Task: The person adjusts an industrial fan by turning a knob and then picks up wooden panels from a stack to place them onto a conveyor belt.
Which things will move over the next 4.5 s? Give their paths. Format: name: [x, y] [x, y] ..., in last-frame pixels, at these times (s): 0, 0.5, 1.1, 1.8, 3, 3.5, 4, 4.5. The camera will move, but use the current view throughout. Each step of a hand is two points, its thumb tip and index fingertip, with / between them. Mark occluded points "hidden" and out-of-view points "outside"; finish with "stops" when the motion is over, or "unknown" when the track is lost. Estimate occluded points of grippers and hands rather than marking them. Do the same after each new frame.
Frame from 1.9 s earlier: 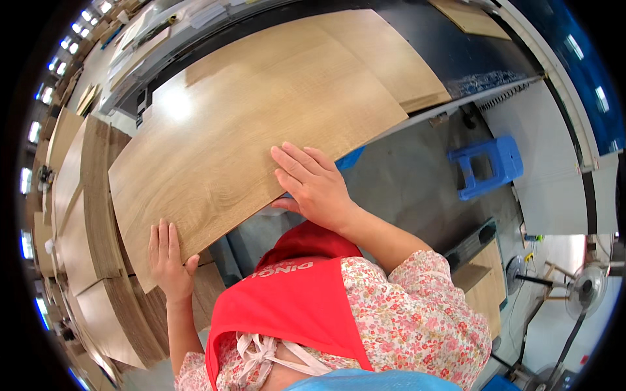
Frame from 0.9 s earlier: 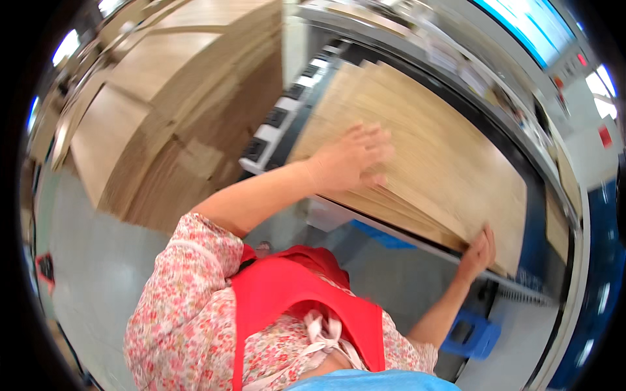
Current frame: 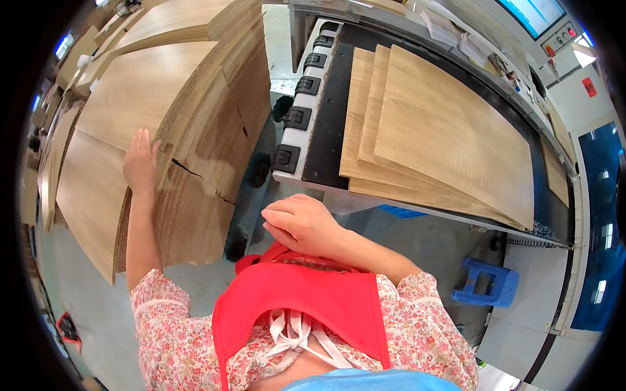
light oak wooden panel: [147, 90] [172, 137] [193, 165] [206, 174] [165, 169] [188, 93] [511, 140] [463, 156]
left hand: [153, 142]/[142, 130] [215, 208]/[204, 197] [132, 222]/[146, 207] [142, 200]/[151, 184] [155, 196]/[153, 183] [176, 151]/[152, 114] [441, 177]/[480, 131] [401, 197]/[426, 187]
right hand: [272, 223]/[272, 217] [226, 207]/[220, 218] [280, 221]/[266, 224] [318, 194]/[274, 220] [305, 208]/[291, 221] [288, 191]/[271, 212] [294, 246]/[292, 259] [373, 277]/[366, 270]

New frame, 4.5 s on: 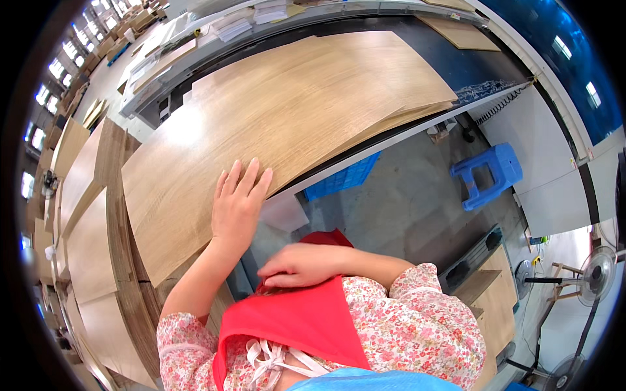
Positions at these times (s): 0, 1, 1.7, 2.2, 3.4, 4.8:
light oak wooden panel: [264, 119] [262, 125] [310, 86] [310, 75] [329, 55] [329, 55]
light oak wooden panel: [90, 244] [90, 244] [90, 244] [90, 244] [138, 271] [124, 273]
left hand: [255, 197]/[265, 171] [241, 210]/[218, 181] [286, 138]/[274, 115] [124, 263]/[107, 262] [197, 300]/[185, 300] [125, 312]/[118, 307]
right hand: [267, 282]/[267, 278] [322, 135]/[322, 126] [371, 95]/[371, 88] [377, 89]/[378, 80] [202, 276]/[209, 289] [219, 270]/[225, 273]

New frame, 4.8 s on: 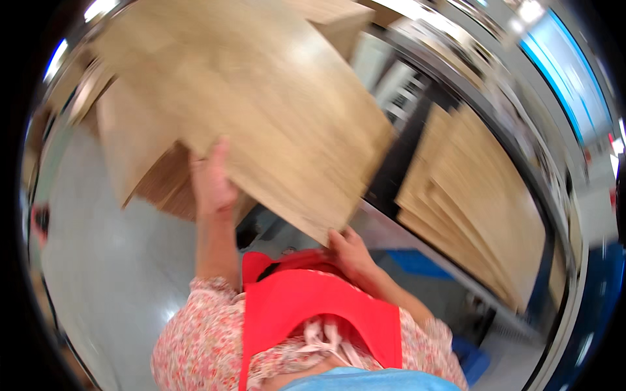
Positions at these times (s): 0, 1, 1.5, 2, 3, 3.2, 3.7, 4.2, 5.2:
light oak wooden panel: [254, 108] [492, 225] [497, 199] [490, 199] stops
light oak wooden panel: [132, 137] [132, 137] [132, 137] [132, 137] [206, 192] [213, 194] [233, 197] [238, 192] [205, 211]
left hand: [224, 137]/[219, 121] [469, 254]/[486, 253] [484, 257]/[495, 246] [166, 127]/[145, 116] [242, 238]/[240, 211] [162, 224]/[145, 220] [167, 205]/[177, 194] [188, 222]/[193, 208] [212, 227]/[211, 212]
right hand: [331, 229]/[325, 232] [315, 223]/[295, 231] [317, 239]/[305, 242] [296, 248]/[288, 252] [256, 232]/[246, 249] [276, 230]/[264, 248] [342, 217]/[289, 238] [339, 229]/[312, 237] [342, 241]/[339, 230]

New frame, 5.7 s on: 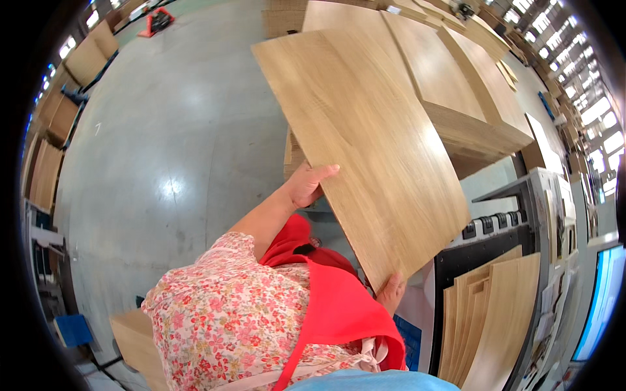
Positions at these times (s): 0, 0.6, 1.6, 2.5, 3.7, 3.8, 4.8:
light oak wooden panel: [367, 147] [472, 146] [490, 339] [494, 329] [472, 314] [473, 316] [470, 341]
left hand: [335, 168]/[340, 157] [518, 185]/[525, 148] [444, 333]/[451, 342] [445, 334]/[457, 341] [431, 299]/[447, 303] [432, 299]/[447, 303] [432, 286]/[444, 294]
right hand: [394, 274]/[393, 266] [396, 241]/[368, 235] [460, 365]/[463, 368] [431, 359]/[452, 363] [506, 350]/[507, 351] [505, 352]/[505, 354] [494, 380]/[500, 376]

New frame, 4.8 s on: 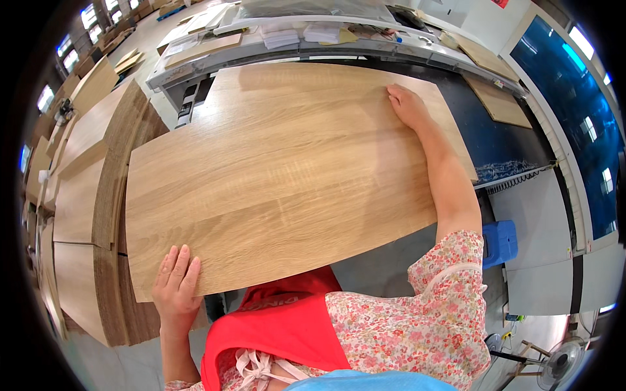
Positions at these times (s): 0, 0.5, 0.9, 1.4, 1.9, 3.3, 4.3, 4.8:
light oak wooden panel: [279, 186] [288, 177] [287, 177] [231, 214] [233, 215] [126, 387] [87, 366] [66, 329]
left hand: [189, 276]/[195, 262] [197, 277]/[197, 263] [197, 277]/[197, 263] [199, 276]/[195, 263] [247, 270]/[251, 247] outside outside/[109, 390] unknown
right hand: [390, 96]/[387, 86] [395, 85]/[390, 82] [394, 83]/[388, 77] [379, 79]/[382, 78] [377, 74]/[381, 73] unknown

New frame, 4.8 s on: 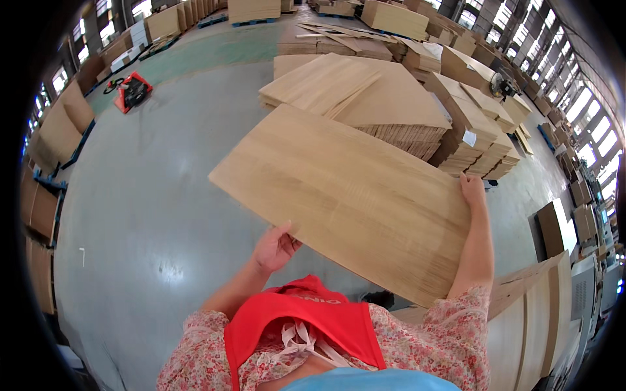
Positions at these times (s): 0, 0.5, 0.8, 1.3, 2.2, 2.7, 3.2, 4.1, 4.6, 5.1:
light oak wooden panel: [347, 200] [329, 160] [322, 125] [327, 98] [359, 77] stops
light oak wooden panel: [532, 336] [532, 336] [532, 336] [532, 336] [532, 336] [532, 336] [532, 336] [527, 353] outside outside
left hand: [285, 222]/[295, 214] [295, 157]/[289, 155] [308, 134]/[305, 117] [306, 112]/[306, 105] outside outside outside outside outside outside
right hand: [460, 173]/[461, 183] [385, 185]/[390, 197] [355, 150]/[353, 161] [328, 277]/[330, 283] outside outside outside outside outside outside

